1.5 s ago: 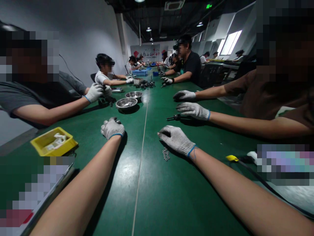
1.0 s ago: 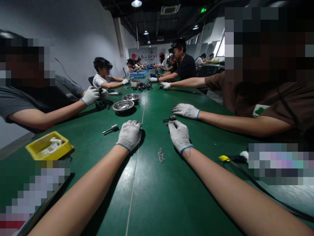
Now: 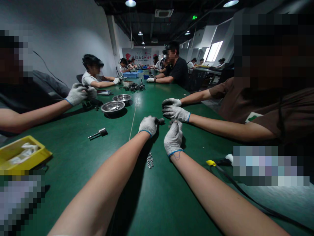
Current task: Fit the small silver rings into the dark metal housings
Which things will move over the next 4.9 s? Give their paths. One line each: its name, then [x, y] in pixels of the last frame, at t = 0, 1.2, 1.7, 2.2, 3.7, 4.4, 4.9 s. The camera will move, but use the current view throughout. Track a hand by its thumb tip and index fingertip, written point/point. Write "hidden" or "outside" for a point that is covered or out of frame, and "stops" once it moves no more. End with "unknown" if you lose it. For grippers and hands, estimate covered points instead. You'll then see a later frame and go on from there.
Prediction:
dark metal housing with shaft: [160, 121] [151, 129] [153, 129] [152, 130] [151, 131] [150, 134] [150, 134]
left hand: [157, 124]/[159, 123] [146, 131]/[147, 128] [146, 138]/[149, 138] [144, 148]/[147, 150] [141, 130]/[142, 129] [148, 135]/[150, 135] [147, 135]/[150, 134]
right hand: [175, 122]/[171, 121] [145, 132]/[147, 129] [149, 128]/[150, 129] [147, 132]/[147, 131] [146, 135]/[146, 128] [149, 140]/[142, 132] [148, 139]/[142, 132]

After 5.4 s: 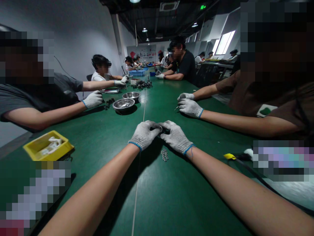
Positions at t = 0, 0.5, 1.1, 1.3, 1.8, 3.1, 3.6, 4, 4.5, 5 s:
dark metal housing with shaft: [163, 129] [164, 128] [165, 124] [165, 125] [167, 125] [165, 128] [166, 129] [170, 128] [167, 129] [164, 130]
left hand: [159, 130]/[162, 130] [160, 128]/[162, 129] [161, 143]/[162, 145] [161, 149]/[167, 149] [163, 144]/[163, 145] [162, 127]/[164, 127] [164, 126]/[164, 128] [169, 130]/[168, 127] [166, 131]/[167, 126] [164, 136]/[165, 127]
right hand: [160, 135]/[154, 128] [161, 133]/[155, 126] [158, 127]/[159, 122] [159, 127]/[159, 122] [159, 127]/[160, 123] [158, 133]/[154, 127] [159, 132]/[154, 128] [161, 131]/[158, 128] [160, 130]/[159, 129] [156, 133]/[158, 132]

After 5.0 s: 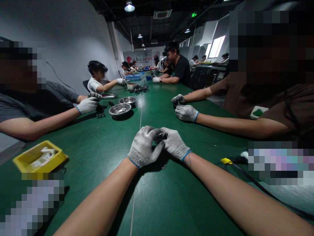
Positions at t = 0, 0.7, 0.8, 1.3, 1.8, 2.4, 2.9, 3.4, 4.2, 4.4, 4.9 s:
dark metal housing with shaft: [161, 135] [165, 129] [166, 129] [166, 127] [166, 128] [162, 133] stops
left hand: [161, 142]/[161, 132] [161, 154]/[166, 155] [161, 155]/[166, 155] [162, 157]/[164, 156] [158, 142]/[158, 141] [156, 132]/[158, 131] [156, 132]/[157, 131] [157, 137]/[160, 131] stops
right hand: [153, 138]/[155, 137] [155, 129]/[159, 131] [155, 129]/[159, 131] [159, 128]/[162, 127] [160, 131]/[160, 127] [156, 139]/[152, 132] stops

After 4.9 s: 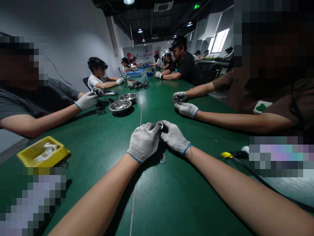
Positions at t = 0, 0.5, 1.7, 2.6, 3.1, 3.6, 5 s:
left hand: [157, 133]/[160, 126] [157, 134]/[159, 125] [153, 132]/[156, 124] [150, 133]/[152, 131] [160, 140]/[160, 140] [160, 141]/[161, 141] unknown
right hand: [157, 132]/[154, 127] [158, 132]/[154, 127] [155, 133]/[154, 130] [153, 132]/[156, 131] [155, 125]/[157, 128] [154, 128]/[155, 130] [153, 128]/[156, 128]

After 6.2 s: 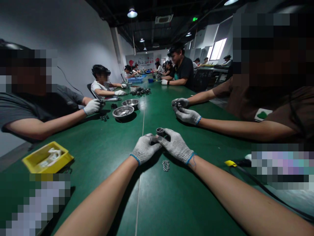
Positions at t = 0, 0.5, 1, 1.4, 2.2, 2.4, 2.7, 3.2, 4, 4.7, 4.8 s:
right hand: [155, 137]/[155, 132] [156, 135]/[154, 132] [159, 130]/[160, 135] [159, 132]/[159, 137] [158, 133]/[156, 133] [159, 132]/[157, 134] [160, 130]/[158, 133] [157, 134]/[155, 133] [156, 135]/[155, 134] stops

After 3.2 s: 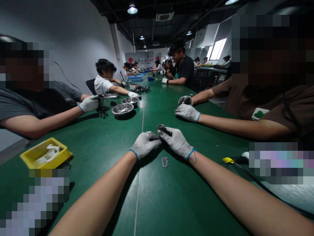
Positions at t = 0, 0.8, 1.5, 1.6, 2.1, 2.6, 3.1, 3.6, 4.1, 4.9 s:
dark metal housing with shaft: [161, 129] [160, 131] [160, 131] [160, 131] [160, 132] [161, 130] [154, 130] [108, 125] [111, 130] [110, 129]
left hand: [161, 142]/[162, 143] [163, 144]/[162, 145] [161, 142]/[162, 143] [161, 143]/[161, 143] [162, 144]/[161, 143] [160, 141]/[159, 143] [155, 136]/[157, 137] [110, 128]/[107, 131] [111, 132]/[107, 134] [113, 131]/[111, 126]

